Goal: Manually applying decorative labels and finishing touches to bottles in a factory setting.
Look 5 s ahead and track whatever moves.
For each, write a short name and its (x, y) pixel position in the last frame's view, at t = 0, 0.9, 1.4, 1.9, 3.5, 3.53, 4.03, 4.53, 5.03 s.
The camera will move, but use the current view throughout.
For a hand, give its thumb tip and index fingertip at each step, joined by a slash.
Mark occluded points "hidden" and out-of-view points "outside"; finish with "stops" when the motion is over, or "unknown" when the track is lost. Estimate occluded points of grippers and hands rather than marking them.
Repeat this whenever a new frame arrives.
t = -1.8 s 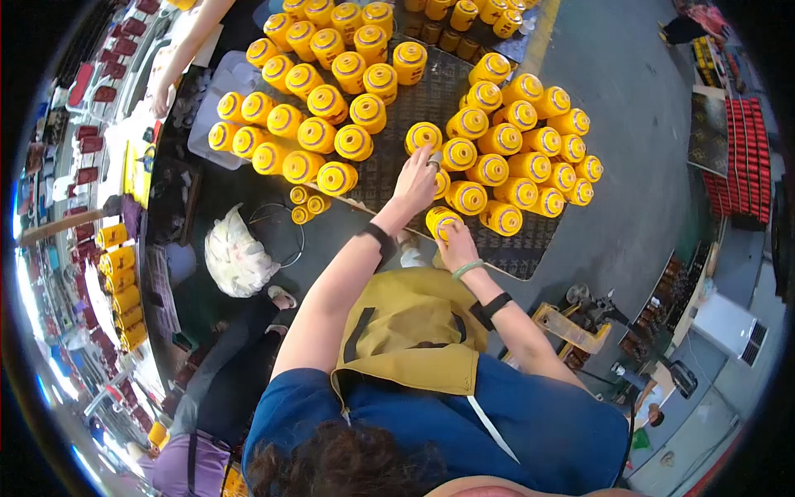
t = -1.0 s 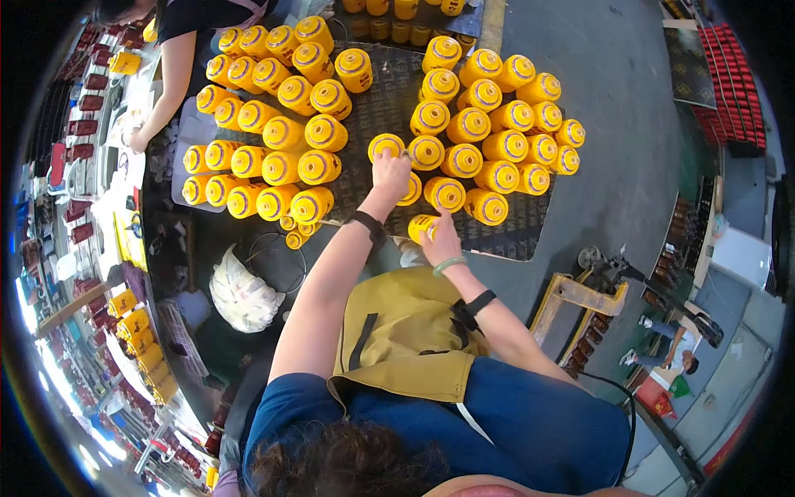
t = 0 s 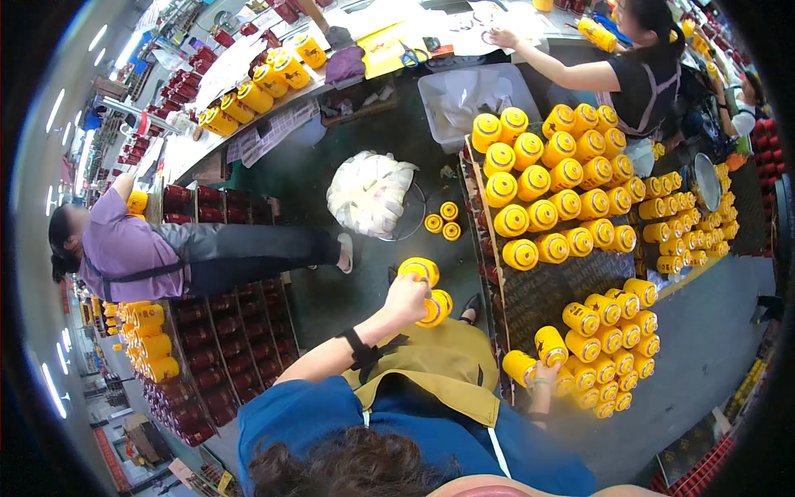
yellow bottle: (519, 368) (462, 269) (410, 221) (339, 170) outside outside outside outside outside
yellow bottle: (550, 345) (461, 234) (426, 190) (369, 145) (370, 4) (372, 2) (367, 5) (362, 3) (342, 1)
yellow bottle: (419, 272) (325, 172) (342, 87) (326, 55) (320, 42) (323, 41) (322, 39) (313, 32) (320, 31)
yellow bottle: (434, 308) (351, 201) (349, 116) (324, 80) (332, 55) stops
left hand: (422, 303)/(424, 297) (334, 195)/(334, 191) (340, 108)/(344, 105) (321, 73)/(325, 71) (329, 50)/(330, 48) (330, 50)/(331, 48) (329, 46)/(331, 41) (317, 44)/(319, 36) (321, 46)/(325, 36)
right hand: (537, 364)/(553, 359) (462, 262)/(481, 244) (414, 210)/(436, 202) (355, 160)/(378, 162) outside outside outside outside (353, 5)/(354, 1)

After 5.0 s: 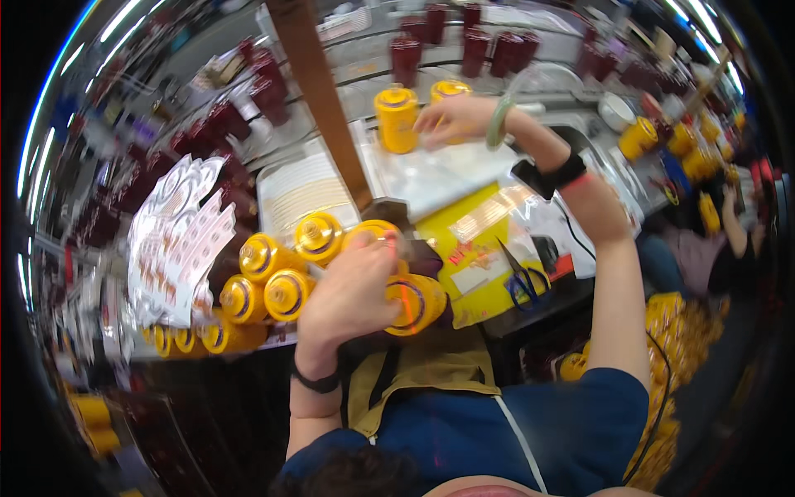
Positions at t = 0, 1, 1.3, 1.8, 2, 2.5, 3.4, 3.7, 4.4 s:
yellow bottle: (373, 241) (376, 299) (402, 277) (400, 264) (404, 272) (420, 292) (400, 249) (398, 247) (390, 257)
yellow bottle: (414, 304) (405, 266) (494, 218) (429, 127) stops
left hand: (388, 295)/(391, 262) (381, 262)/(379, 236) (418, 263)/(410, 243) (388, 255)/(405, 244) (386, 259)/(402, 251) (406, 249)/(413, 240) (374, 340)/(351, 321) (283, 376)/(258, 369) (168, 342)/(149, 325)
right hand: (421, 153)/(411, 133) (414, 313)/(428, 251) (485, 249)/(508, 192) (413, 129)/(446, 96) (413, 133)/(447, 100) (414, 321)/(413, 251) (388, 245)/(404, 212) (390, 239)/(410, 198) (258, 317)/(243, 294)

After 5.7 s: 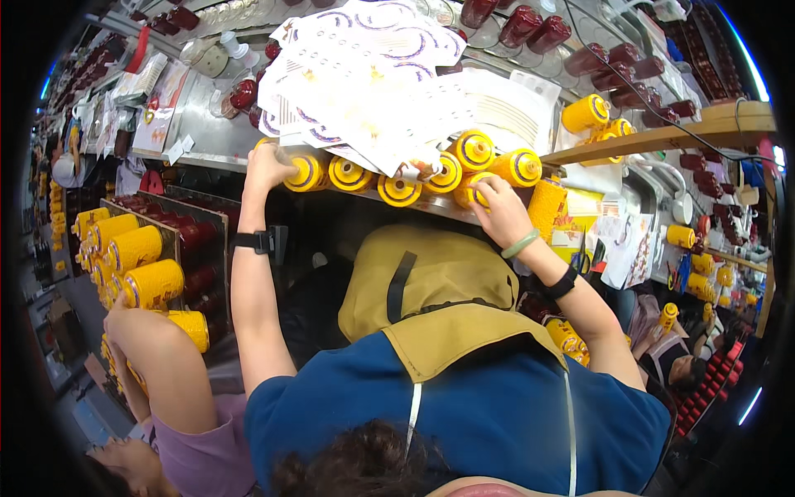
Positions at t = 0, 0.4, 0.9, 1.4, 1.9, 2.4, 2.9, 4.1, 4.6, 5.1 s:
yellow bottle: (267, 152) (277, 192) (312, 244) (352, 263) (425, 245) (521, 282) (570, 322) (586, 375) (589, 377) (591, 405)
yellow bottle: (304, 171) (318, 205) (351, 255) (398, 281) (465, 292) (523, 338) (555, 364) (579, 412) (583, 414) (586, 436)
yellow bottle: (476, 191) (476, 191) (492, 188) (484, 182) (536, 268) (532, 399) (482, 430) (500, 412) (509, 415) (516, 423)
yellow bottle: (441, 173) (441, 173) (441, 173) (439, 174) (519, 235) (556, 373) (513, 432) (519, 416) (524, 420) (532, 424)
left hand: (291, 167)/(283, 163) (290, 209)/(278, 207) (326, 269)/(317, 265) (371, 285)/(361, 280) (423, 273)/(414, 265) (501, 294)/(500, 284) (551, 326)/(555, 315) (573, 384)/(576, 378) (575, 388)/(578, 380) (578, 410)/(581, 406)
right hand: (474, 206)/(473, 189) (471, 199)/(477, 173) (459, 203)/(452, 172) (450, 180)/(446, 168) (520, 252)/(523, 236) (541, 379)/(551, 381) (509, 436)/(506, 441) (517, 416)/(517, 422) (522, 416)/(522, 426) (566, 417)/(584, 416)

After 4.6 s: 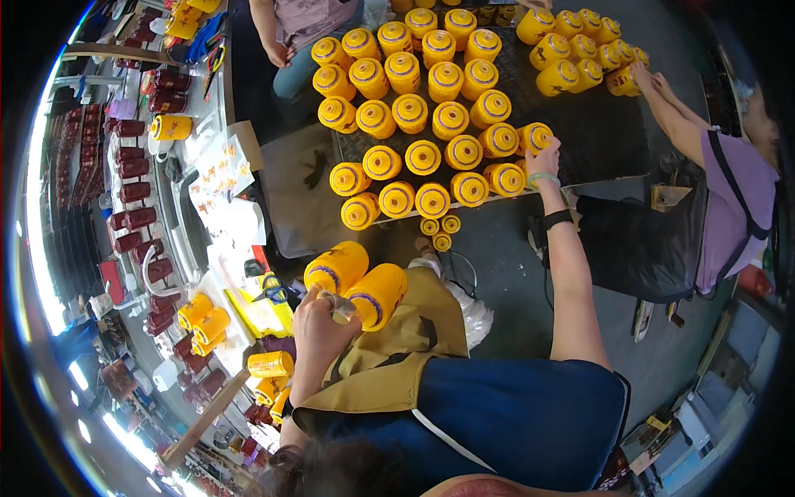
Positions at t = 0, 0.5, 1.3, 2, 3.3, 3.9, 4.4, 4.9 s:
yellow bottle: (335, 268) (374, 224) (524, 163) (534, 83) hidden hidden hidden hidden
yellow bottle: (376, 296) (406, 276) (567, 262) (586, 184) (564, 170) hidden hidden hidden
left hand: (352, 318)/(343, 308) (386, 277)/(380, 267) (508, 159)/(510, 145) (529, 77)/(532, 78) (455, 178)/(457, 169) (329, 398)/(323, 397) (323, 434)/(327, 449) (322, 432)/(323, 443)
right hand: (526, 151)/(548, 137) (400, 316)/(394, 253) (546, 283)/(591, 254) (577, 191)/(600, 186) (568, 176)/(580, 169) (291, 308)/(286, 307) (276, 398)/(270, 401) (281, 398)/(272, 404)

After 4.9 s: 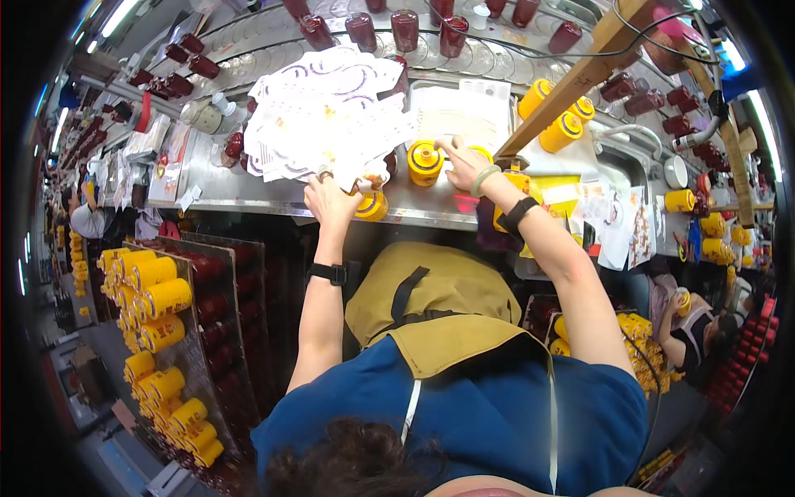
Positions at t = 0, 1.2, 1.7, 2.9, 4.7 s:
yellow bottle: (330, 195) (332, 195) (352, 212) (625, 333) (632, 339)
yellow bottle: (369, 204) (360, 212) (378, 247) (601, 346) (613, 355)
yellow bottle: (477, 162) (474, 191) (546, 325) (529, 457) (534, 483)
yellow bottle: (425, 163) (434, 168) (536, 287) (532, 452) (542, 479)
left hand: (356, 193)/(326, 179) (328, 213)/(318, 202) (341, 225)/(330, 215) (616, 320)/(622, 316) (629, 328)/(633, 324)
right hand: (450, 170)/(441, 145) (429, 182)/(428, 171) (523, 296)/(524, 289) (517, 454)/(512, 460) (534, 489)/(526, 495)

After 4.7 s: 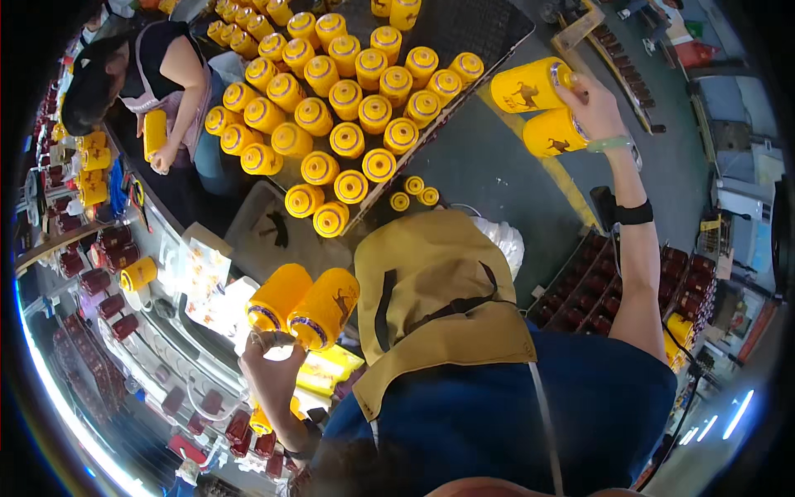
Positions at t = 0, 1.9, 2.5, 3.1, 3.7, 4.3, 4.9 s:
yellow bottle: (278, 298) (387, 66) (384, 24) outside outside outside (367, 32)
yellow bottle: (323, 308) (448, 85) (439, 39) outside outside outside (388, 19)
yellow bottle: (555, 132) (447, 53) (416, 27) stops
yellow bottle: (532, 86) (415, 37) (405, 7) (404, 15) (411, 15) (487, 6) (553, 58)
yellow bottle: (405, 11) (405, 11) (405, 11) (379, 3) (379, 1) outside (532, 51)
left hand: (293, 342)/(283, 338) (431, 103)/(408, 104) (424, 49)/(400, 45) outside outside outside (382, 18)/(368, 22)
right hand: (555, 89)/(568, 81) (416, 45)/(420, 37) (405, 21)/(408, 13) (375, 10)/outside outside outside (555, 52)/(553, 45)

